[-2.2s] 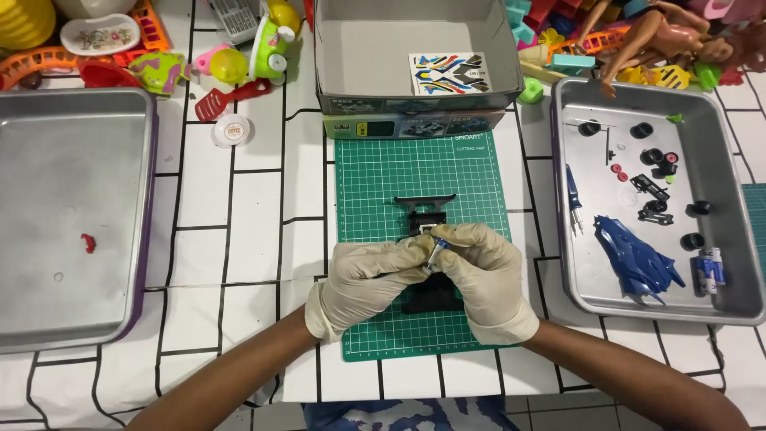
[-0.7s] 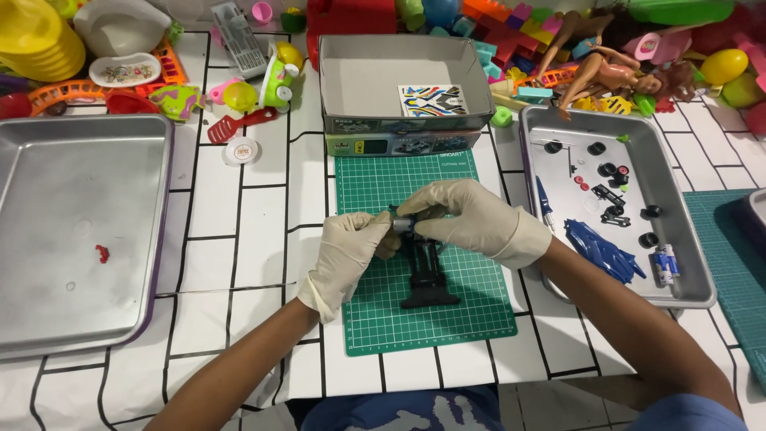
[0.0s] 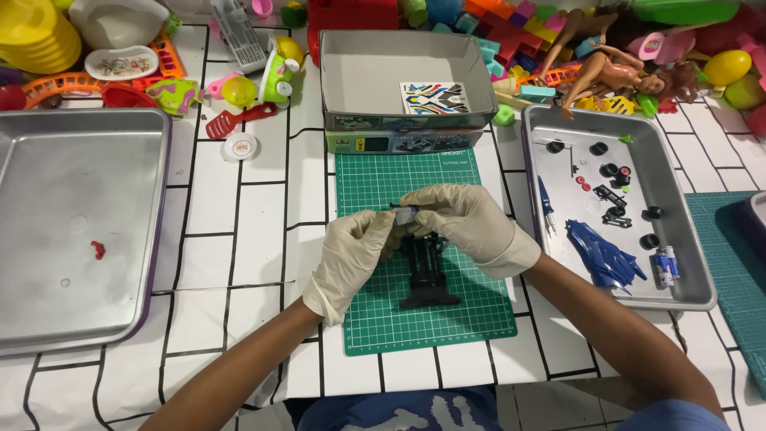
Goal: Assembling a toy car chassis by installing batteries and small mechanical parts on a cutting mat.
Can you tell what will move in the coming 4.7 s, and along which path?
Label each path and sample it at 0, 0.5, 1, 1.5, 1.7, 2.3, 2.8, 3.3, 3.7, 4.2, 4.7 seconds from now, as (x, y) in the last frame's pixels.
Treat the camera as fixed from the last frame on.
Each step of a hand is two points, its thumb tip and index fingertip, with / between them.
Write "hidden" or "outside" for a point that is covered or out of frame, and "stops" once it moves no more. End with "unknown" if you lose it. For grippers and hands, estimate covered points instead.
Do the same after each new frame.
small silver and blue motor: (405, 215) (401, 223) (401, 224) (398, 224) (398, 225) (405, 233) (402, 226) (406, 229) (429, 216) (421, 228) (419, 228)
left hand: (385, 210)/(390, 241) (405, 221)/(397, 248) (398, 224)/(396, 237) (399, 225)/(398, 234) (404, 227)/(397, 234) (417, 230)/(412, 232) (404, 225)/(402, 232) (412, 213)/(405, 231) (395, 219)/(389, 196) (408, 255)/(400, 195) (410, 253)/(398, 193)
right hand: (412, 214)/(404, 200) (411, 225)/(402, 211) (418, 224)/(401, 211) (415, 223)/(405, 218) (416, 221)/(408, 220) (416, 240)/(411, 227) (406, 254)/(403, 222) (413, 229)/(409, 217) (434, 223)/(426, 202) (425, 235)/(420, 224) (432, 237)/(424, 235)

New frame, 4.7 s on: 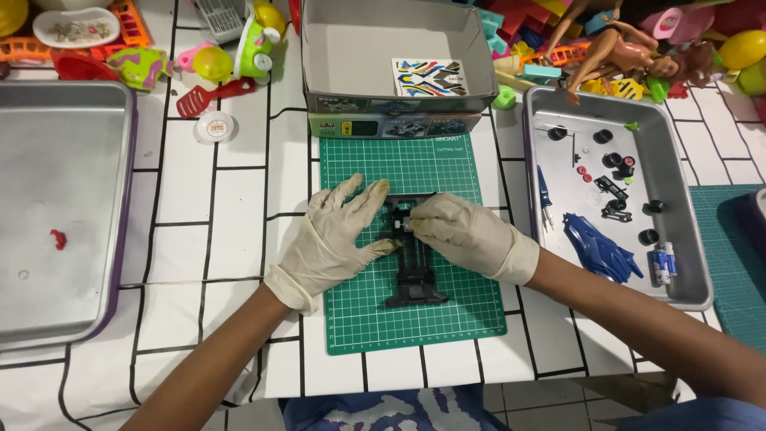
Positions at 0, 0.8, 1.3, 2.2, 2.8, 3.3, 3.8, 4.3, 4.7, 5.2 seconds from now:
blue toy car body shell: (600, 248) (600, 248) (600, 248) (600, 248) (600, 248) (600, 248) (600, 248) (588, 245) (672, 202) (617, 240)
right hand: (422, 233)/(413, 231) (443, 221)/(413, 222) (543, 197)/(523, 184) (590, 162)/(579, 159) (631, 170)/(624, 155) (640, 180)/(629, 157) (668, 258)/(656, 234) (603, 273)/(604, 235) (711, 227)/(705, 198) (626, 236)/(622, 220)

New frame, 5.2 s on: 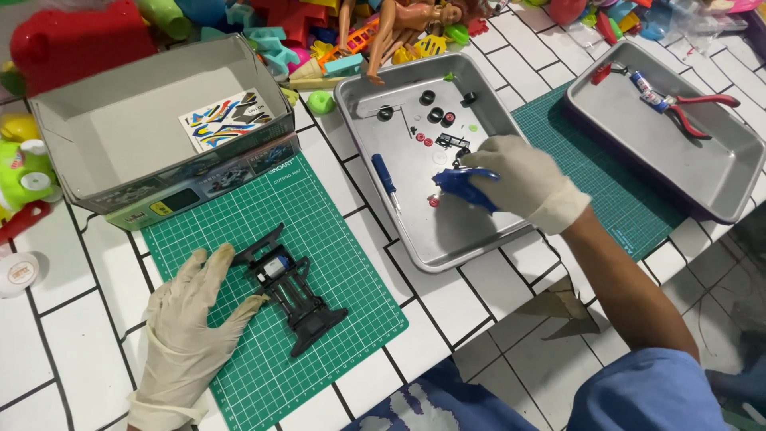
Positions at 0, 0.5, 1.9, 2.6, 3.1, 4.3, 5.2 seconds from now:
left hand: (260, 302)/(231, 252) (260, 303)/(229, 253) (265, 303)/(222, 250) (263, 303)/(221, 251) (264, 302)/(220, 251) (263, 298)/(228, 251) (247, 283)/(224, 242)
right hand: (470, 180)/(463, 167) (438, 185)/(432, 185) (313, 294)/(299, 290) (308, 304)/(290, 302) (322, 294)/(304, 303) (536, 182)/(536, 190) (531, 182)/(516, 175)

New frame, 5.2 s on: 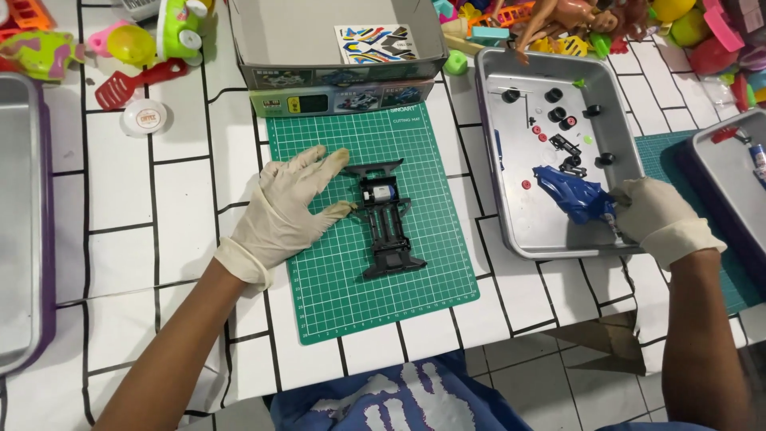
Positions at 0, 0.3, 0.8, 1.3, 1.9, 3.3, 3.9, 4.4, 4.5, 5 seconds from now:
blue and white AA battery: hidden hidden (413, 215) (394, 225) stops
blue and white AA battery: (612, 224) (612, 224) (612, 224) (612, 224) (612, 224) (612, 224) (562, 208) (512, 191) (460, 205) (379, 217)
left hand: (349, 204)/(346, 158) (351, 204)/(332, 135) (364, 218)/(350, 157) (362, 217)/(348, 158) (366, 220)/(347, 161) (362, 218)/(350, 158) (357, 212)/(357, 160) (354, 213)/(347, 158) (361, 218)/(347, 156) (364, 220)/(347, 158)
right hand: (630, 211)/(612, 200) (629, 202)/(614, 200) (416, 210)/(412, 188) (387, 208)/(389, 192) (395, 223)/(390, 200) (456, 213)/(447, 195) (610, 223)/(616, 232) (513, 201)/(510, 183) (459, 212)/(458, 201) (383, 240)/(385, 224)

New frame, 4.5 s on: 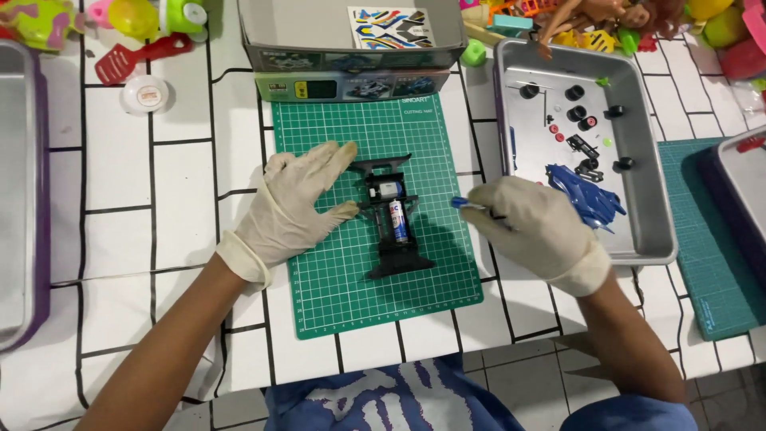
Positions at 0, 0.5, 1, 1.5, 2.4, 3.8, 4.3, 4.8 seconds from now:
small silver and blue motor: (389, 189) (389, 189) (389, 189) (389, 189) (389, 189) (381, 193) (349, 233) (371, 245)
black toy car chassis: (391, 218) (391, 218) (391, 218) (391, 218) (391, 218) (390, 219) (358, 213) (369, 221)
blue and white AA battery: (399, 220) (399, 220) (399, 220) (399, 220) (399, 220) (398, 220) (359, 204) (366, 210)
blue and white AA battery: (470, 205) (384, 211) (383, 215) (380, 217) (380, 221) (386, 225) (370, 211) (377, 211)
left hand: (366, 211)/(355, 146) (369, 214)/(355, 148) (366, 210)/(354, 148) (364, 210)/(355, 148) (366, 211)/(355, 148) (355, 215)/(341, 167) (389, 343)/(360, 267) (369, 244)/(349, 174)
right hand: (468, 212)/(469, 200) (388, 236)/(391, 219) (378, 242)/(382, 226) (398, 227)/(384, 224) (400, 241)/(389, 228) (408, 290)/(419, 235) (418, 190)/(398, 179) (378, 206)/(375, 180)

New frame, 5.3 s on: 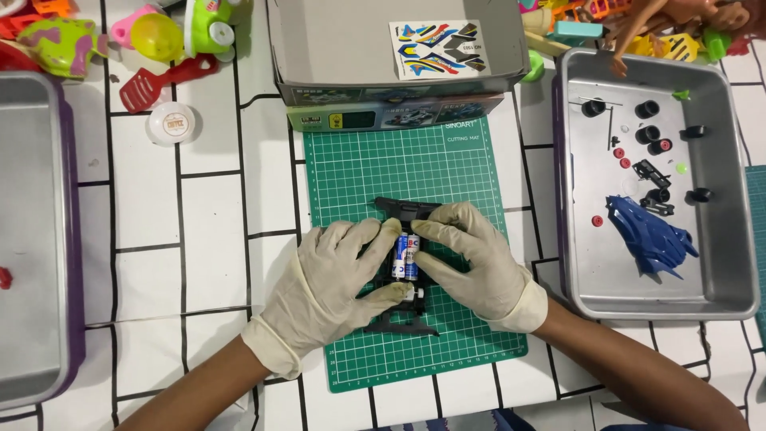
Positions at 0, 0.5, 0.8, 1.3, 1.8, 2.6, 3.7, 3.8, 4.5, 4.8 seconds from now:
blue and white AA battery: (400, 256) (400, 256) (400, 256) (400, 256) (400, 256) (400, 267) (628, 242) (622, 239) (594, 282) (594, 282)
blue and white AA battery: (412, 257) (412, 257) (412, 257) (412, 257) (412, 257) (412, 270) (664, 243) (654, 240) (598, 263) (598, 263)
left hand: (399, 292)/(399, 225) (412, 285)/(394, 222) (412, 287)/(395, 221) (412, 288)/(394, 222) (409, 290)/(392, 222) (398, 275)/(397, 234) (383, 268)/(397, 235) stops
right hand: (418, 249)/(414, 223) (416, 253)/(415, 227) (416, 251)/(415, 230) (418, 248)/(415, 228) (430, 239)/(413, 228) (407, 262)/(412, 247) (621, 245)/(641, 218) (619, 249)/(630, 224) (468, 265)/(461, 246) (433, 259)/(419, 247)

